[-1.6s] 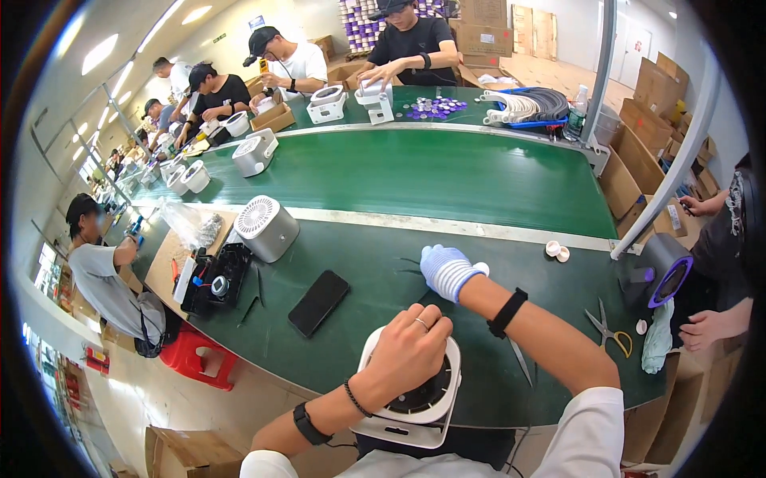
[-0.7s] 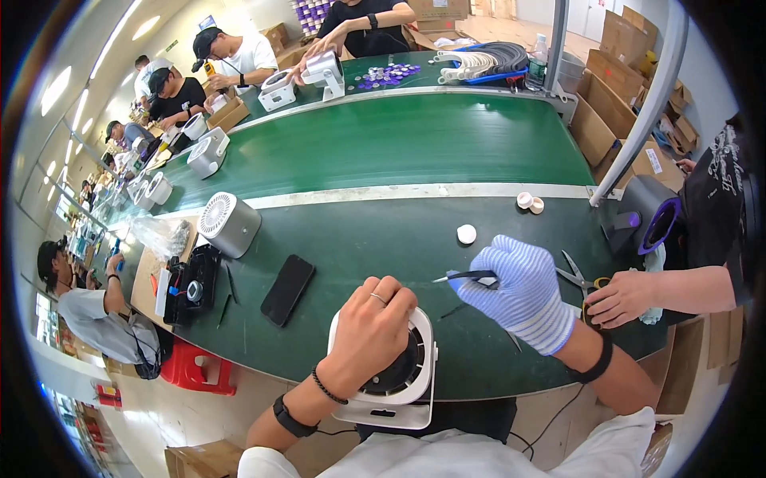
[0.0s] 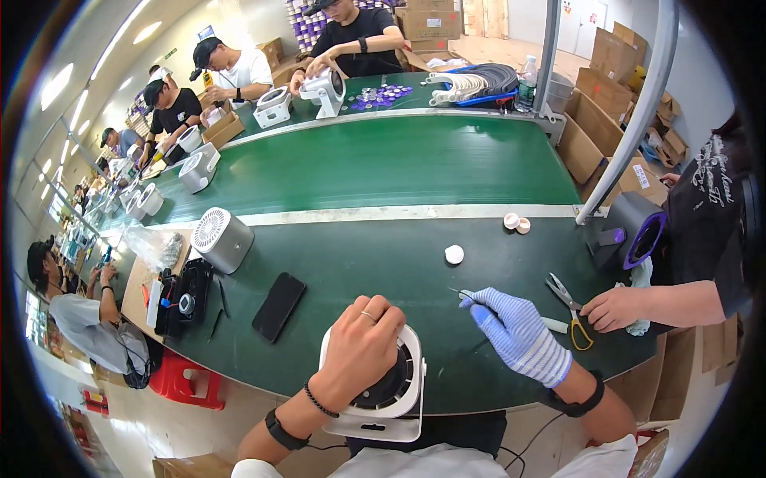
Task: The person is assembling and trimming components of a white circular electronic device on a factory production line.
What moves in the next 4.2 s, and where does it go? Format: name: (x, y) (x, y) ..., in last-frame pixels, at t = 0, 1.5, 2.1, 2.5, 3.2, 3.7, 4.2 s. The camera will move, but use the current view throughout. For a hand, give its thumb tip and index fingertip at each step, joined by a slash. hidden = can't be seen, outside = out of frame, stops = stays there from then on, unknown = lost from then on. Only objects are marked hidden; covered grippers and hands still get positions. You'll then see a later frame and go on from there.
white fan core with black round face: (377, 373) (381, 369) (382, 374) (393, 371) (407, 375) (407, 375) (394, 365)
black tweezers: (472, 299) (426, 330) (422, 331) (419, 332) (428, 336) (425, 333) (421, 333)
left hand: (389, 324)/(397, 325) (392, 325)/(399, 324) (396, 335)/(398, 323) (388, 323)/(398, 321) (377, 308)/(388, 293) (365, 329)/(397, 313) (421, 353)/(410, 325)
right hand: (479, 306)/(471, 300) (438, 332)/(463, 324) (416, 341)/(424, 334) (431, 336)/(448, 334) (433, 342)/(448, 342) stops

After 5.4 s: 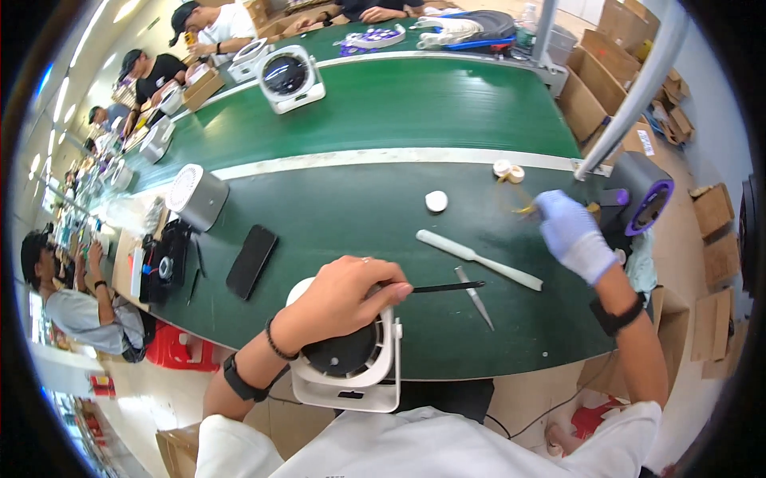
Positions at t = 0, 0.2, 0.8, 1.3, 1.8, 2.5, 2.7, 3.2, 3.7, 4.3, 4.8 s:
black tweezers: (443, 287) (445, 290) (446, 292) (446, 291) (430, 291) (421, 283) (418, 281) (412, 275) (415, 266) (413, 202) (413, 202)
yellow-handled scissors: (539, 208) (555, 212) (492, 362) (473, 323) (454, 303) (466, 276) (441, 259) (457, 290) (452, 293) (443, 299) (465, 315)
white plastic pry tool: (479, 259) (479, 259) (479, 259) (479, 259) (479, 259) (479, 259) (479, 259) (479, 259) (479, 259) (479, 259) (500, 270)
left hand: (405, 290)/(396, 291) (408, 292)/(397, 296) (406, 295)/(397, 302) (411, 294)/(400, 300) (412, 295)/(402, 302) (399, 296)/(419, 292) (403, 297)/(428, 279) (409, 289)/(409, 286) (407, 274)/(396, 285) (387, 226)/(381, 215) (475, 263)/(480, 254)
right hand: (548, 216)/(542, 207) (570, 244)/(563, 232) (535, 340)/(521, 322) (459, 318)/(490, 318) (437, 303)/(475, 294) (417, 303)/(439, 304) (409, 303)/(426, 303) (428, 285)/(456, 284) (422, 290)/(443, 292) (413, 306)/(435, 306) (419, 317)/(451, 315)

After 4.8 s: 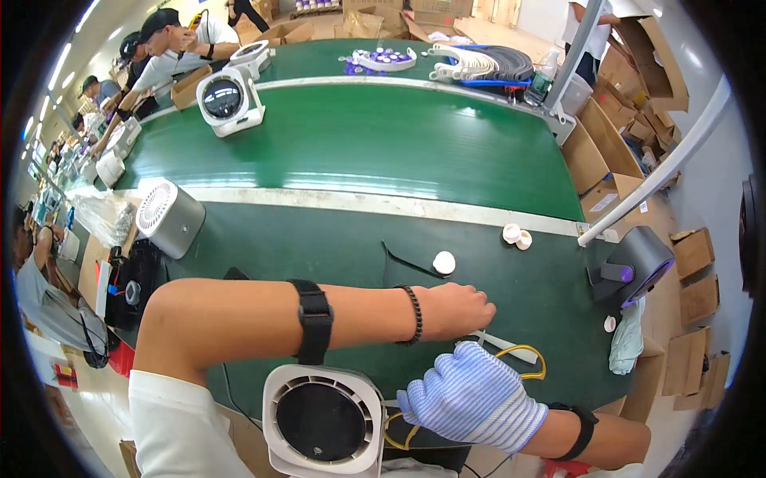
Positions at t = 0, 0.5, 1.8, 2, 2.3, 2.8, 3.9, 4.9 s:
white fan core with black round face: (321, 419) (321, 419) (321, 419) (321, 419) (321, 419) (321, 419) (339, 412) (347, 413)
fan housing with white stand: (323, 460) (323, 460) (323, 460) (323, 460) (323, 460) (323, 460) (335, 448) (346, 456)
yellow-handled scissors: (455, 394) (458, 387) (452, 382) (454, 381) (456, 385) (532, 351) (510, 351) (510, 351)
white plastic pry tool: (491, 339) (514, 224) (453, 352) (456, 356) (447, 358) (459, 370) (461, 407) (488, 382)
left hand: (465, 330)/(472, 321) (453, 266)/(475, 252) (466, 402)/(398, 402) (469, 403)/(403, 403) (464, 398)/(407, 399) (471, 403)/(422, 401) (388, 464)/(374, 395) (380, 462)/(363, 389)
right hand: (409, 399)/(442, 399) (420, 386)/(451, 393) (409, 389)/(432, 386) (409, 392)/(432, 385) (413, 390)/(433, 390) (520, 347)/(537, 346) (521, 430)/(547, 411) (491, 398)/(535, 379)

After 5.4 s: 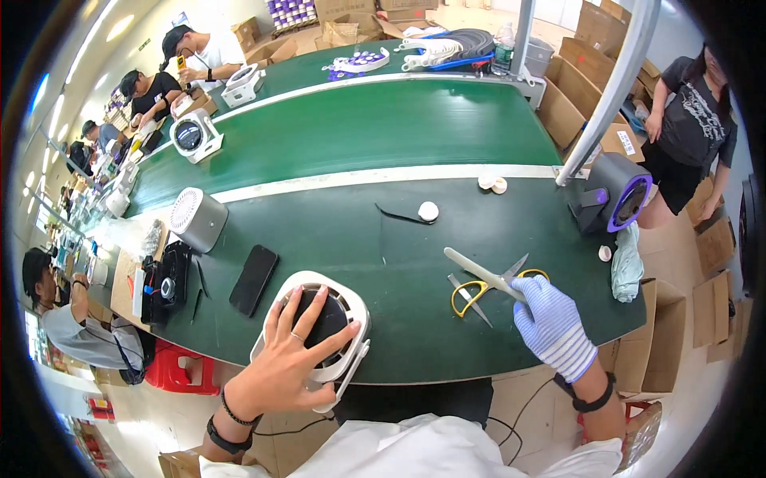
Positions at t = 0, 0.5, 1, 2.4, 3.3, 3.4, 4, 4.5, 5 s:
white fan core with black round face: (320, 325) (324, 302) (335, 295) (338, 295) (335, 300) (333, 300) (338, 301) (336, 302) (325, 294)
fan housing with white stand: (311, 361) (313, 334) (323, 313) (317, 324) (324, 329) (324, 329) (321, 331) (327, 331) (316, 338)
yellow-handled scissors: (499, 284) (498, 284) (510, 274) (416, 322) (402, 315) (401, 310) (398, 316) (392, 319) (389, 313)
white plastic pry tool: (497, 281) (427, 333) stops
left hand: (331, 385)/(356, 332) (333, 357)/(367, 317) (368, 339)/(351, 268) (382, 333)/(362, 263) (363, 338)/(345, 259) (363, 336)/(345, 260) (371, 331)/(352, 263) (363, 332)/(350, 269) (377, 420)/(373, 410)
right hand: (522, 306)/(519, 285) (516, 290)/(510, 273) (509, 284)/(512, 274) (403, 321)/(421, 332) (382, 309)/(387, 336) (387, 301)/(395, 328) (383, 313)/(391, 327) (374, 316)/(390, 341) (371, 307)/(384, 334)

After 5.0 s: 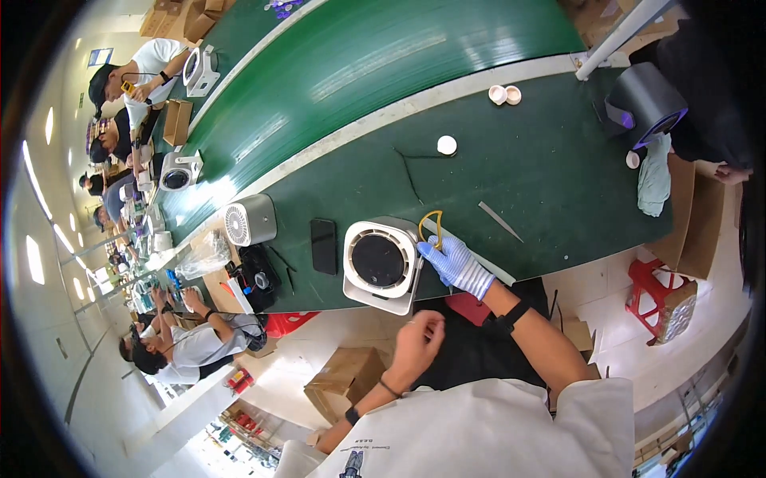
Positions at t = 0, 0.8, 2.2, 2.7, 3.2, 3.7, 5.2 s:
yellow-handled scissors: (433, 243) (442, 238) (432, 228) (426, 229) (427, 229) (432, 228) (440, 228)
white plastic pry tool: (472, 253) (472, 253) (320, 266) (369, 214) (386, 223) (401, 197) (399, 210)
left hand: (443, 327)/(440, 319) (523, 279)/(522, 254) (284, 253)/(314, 281) (363, 194)/(373, 228) (397, 214)/(395, 234) (413, 177)/(407, 209) (413, 197)/(406, 219)
right hand: (418, 245)/(434, 260) (430, 214)/(448, 245) (421, 215)/(438, 241) (418, 221)/(431, 241) (421, 221)/(435, 242) (423, 219)/(436, 237) (427, 226)/(446, 223)

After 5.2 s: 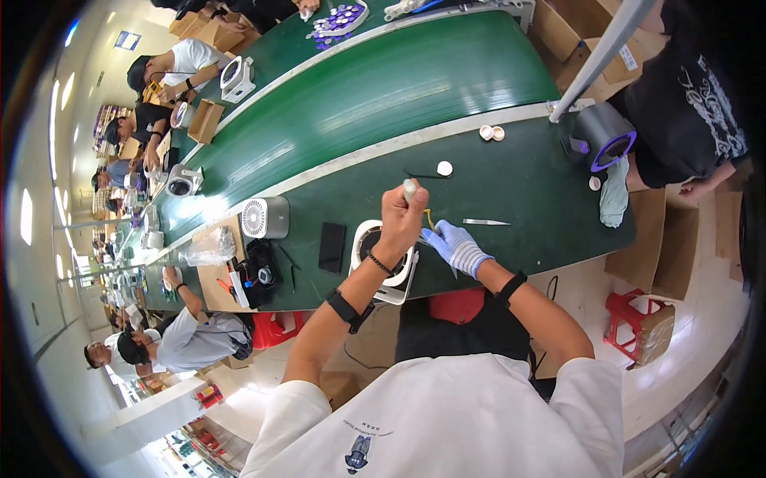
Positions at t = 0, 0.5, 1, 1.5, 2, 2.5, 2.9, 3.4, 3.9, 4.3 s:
white fan core with black round face: (383, 251) (383, 251) (383, 251) (384, 247) (383, 248) (378, 245) (371, 244) (333, 133) (317, 104) (317, 104)
fan housing with white stand: (389, 281) (389, 281) (389, 281) (389, 267) (395, 271) (389, 278) (394, 273) (399, 253) (390, 249) (393, 123)
yellow-handled scissors: (433, 234) (448, 243) stops
white plastic pry tool: (409, 201) (442, 222) (437, 214) (430, 218) (461, 207) (450, 245) (422, 217) (481, 214) (530, 218) (535, 223)
left hand: (422, 187)/(413, 210) (474, 206)/(462, 213) (472, 197)/(460, 190) (431, 254)/(373, 227) (431, 260)/(375, 232) (415, 263)/(357, 236) (408, 262)/(347, 236) (359, 118)/(317, 139) (376, 253)/(362, 244) (373, 135)/(369, 137)
right hand: (422, 235)/(437, 236) (576, 89)/(563, 75) (392, 204)/(382, 178) (429, 227)/(448, 216) (464, 206)/(487, 191) (453, 247)/(462, 255) (413, 241)/(425, 239) (474, 239)/(483, 241) (535, 245)/(541, 231) (535, 251)/(545, 238)

